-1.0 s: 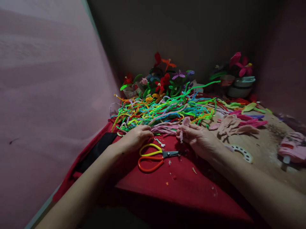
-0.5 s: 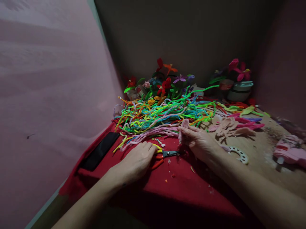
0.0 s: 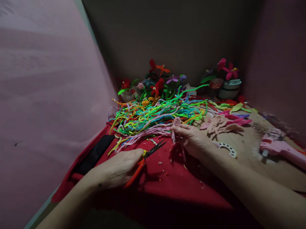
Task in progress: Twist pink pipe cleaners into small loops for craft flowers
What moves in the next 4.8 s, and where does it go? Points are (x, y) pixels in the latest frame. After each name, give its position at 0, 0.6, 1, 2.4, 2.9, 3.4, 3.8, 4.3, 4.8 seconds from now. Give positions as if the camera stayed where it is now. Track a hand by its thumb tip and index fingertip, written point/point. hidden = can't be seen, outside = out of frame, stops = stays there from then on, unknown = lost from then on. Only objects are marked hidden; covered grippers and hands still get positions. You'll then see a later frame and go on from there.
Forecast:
scissors with red and yellow handles: (152, 158) (150, 161) (151, 160) hidden (133, 152) stops
looped pink pipe cleaner petal: (176, 126) (175, 127) (174, 129) (174, 129) (171, 130) (172, 132) (172, 135) (172, 137) (169, 137)
right hand: (173, 128)/(173, 129) (172, 131)/(171, 132) (171, 133)/(170, 134) (173, 135)/(176, 134) (171, 137)/(171, 137) (172, 142)/(171, 140) (174, 147)/(173, 143) (172, 145)/(170, 143) (169, 143)/(172, 146)

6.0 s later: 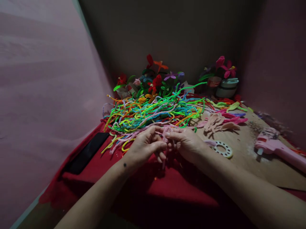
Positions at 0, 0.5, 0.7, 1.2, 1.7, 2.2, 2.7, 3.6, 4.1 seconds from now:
looped pink pipe cleaner petal: (166, 134) (167, 130) (163, 128) (163, 129) (165, 129) (165, 129) (166, 130) (166, 129) (164, 128)
left hand: (169, 144)/(166, 134) (166, 136)/(165, 140) (164, 133)/(163, 137) (165, 135)/(163, 138) (167, 137)/(165, 138) (166, 136)/(165, 134) (168, 137)/(165, 138) (167, 138)/(163, 142) (163, 132)/(162, 126)

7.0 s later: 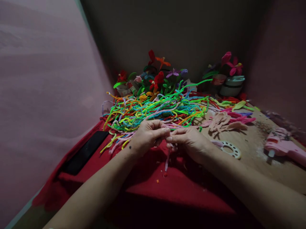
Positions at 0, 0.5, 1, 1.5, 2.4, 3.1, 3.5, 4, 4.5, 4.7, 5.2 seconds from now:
looped pink pipe cleaner petal: (169, 132) (171, 123) (174, 123) (174, 122) (171, 123) (170, 130) (168, 128) (170, 131) (174, 124) (175, 124) (196, 120)
left hand: (171, 129)/(166, 133) (170, 131)/(168, 137) (173, 133)/(172, 136) (174, 130)/(174, 138) (174, 132)/(170, 138) (172, 130)/(172, 132) (170, 129)/(171, 130) (172, 130)/(170, 134) (168, 122)/(167, 124) (176, 133)/(170, 137) (191, 121)/(186, 126)
right hand: (167, 140)/(169, 142) (171, 128)/(170, 131) (174, 128)/(175, 133) (173, 128)/(173, 130) (172, 127)/(174, 133) (169, 138)/(174, 144) (167, 137)/(171, 145) (168, 140)/(174, 146) (172, 129)/(172, 138) (174, 128)/(170, 131) (165, 153)/(166, 154)

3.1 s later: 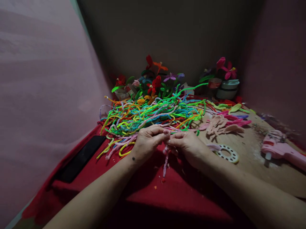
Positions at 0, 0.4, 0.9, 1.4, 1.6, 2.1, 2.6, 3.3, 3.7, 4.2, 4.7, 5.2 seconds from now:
looped pink pipe cleaner petal: (167, 134) (166, 132) (168, 135) (173, 128) (174, 128) (195, 123) (199, 126) stops
long pink pipe cleaner: (156, 116) (156, 116) (156, 116) (156, 116) (156, 116) (156, 116) (156, 116) (158, 116) (166, 103) (176, 119) (181, 122) (182, 116)
left hand: (170, 135)/(170, 136) (168, 133)/(169, 134) (170, 134)/(168, 138) (165, 126)/(165, 128) (173, 137)/(168, 141) (188, 125)/(184, 129) (169, 112)/(168, 114) (151, 120)/(150, 121) (153, 115)/(153, 117) (160, 128)/(159, 130) (163, 129)/(160, 134) (165, 125)/(162, 131)
right hand: (166, 142)/(172, 148) (165, 142)/(168, 149) (166, 144)/(171, 151) (169, 134)/(170, 142) (171, 132)/(168, 135) (163, 158)/(164, 159) (160, 155)/(162, 160) (157, 156)/(159, 160) (163, 137)/(160, 138) (195, 106)/(189, 113) (206, 97)/(205, 104) (189, 109)/(185, 107)

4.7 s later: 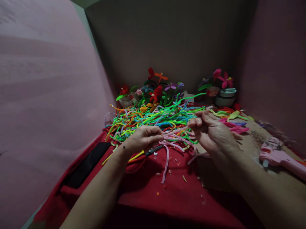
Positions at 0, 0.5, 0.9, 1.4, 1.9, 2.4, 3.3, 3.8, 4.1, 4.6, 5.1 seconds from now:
long pink pipe cleaner: (182, 129) (183, 124) (171, 134) (169, 137) (167, 138) (165, 139) (168, 130) (166, 130) (167, 130) (167, 131) (165, 133)
left hand: (164, 137)/(161, 141) (165, 134)/(163, 139) (161, 126)/(158, 129) (169, 129)/(168, 126) (166, 129)/(163, 130) (163, 128)/(160, 128) (173, 139)/(173, 138) (173, 139)/(173, 138) (174, 137)/(174, 138) (174, 136)/(173, 139) (170, 134)/(168, 136)
right hand: (202, 108)/(202, 114) (187, 119)/(184, 117) (172, 135)/(167, 138) (167, 145)/(169, 152) (166, 144)/(170, 155) (165, 149)/(169, 155) (168, 145)/(167, 148) (170, 143)/(167, 147) (171, 141)/(168, 145) (169, 143)/(171, 146) (170, 141)/(168, 144)

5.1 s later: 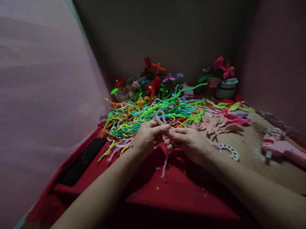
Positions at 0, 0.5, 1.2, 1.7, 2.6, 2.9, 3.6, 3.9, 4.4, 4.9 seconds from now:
long pink pipe cleaner: (164, 126) (170, 124) (176, 121) (171, 123) (167, 130) (166, 132) (169, 133) (171, 132) (168, 125) (166, 128)
left hand: (170, 126)/(168, 129) (172, 127)/(171, 129) (180, 140)/(178, 140) (171, 127)/(169, 125) (168, 135)/(168, 136) (170, 139)/(169, 142) (170, 133)/(169, 136) (172, 134)/(170, 136) (168, 126)/(164, 132) (166, 131)/(164, 137)
right hand: (170, 134)/(168, 137) (172, 131)/(172, 134) (175, 126)/(177, 131) (173, 129)/(172, 135) (170, 137)/(174, 142) (172, 139)/(174, 147) (169, 135)/(172, 142) (172, 133)/(175, 142) (169, 132)/(168, 139) (171, 134)/(165, 124)

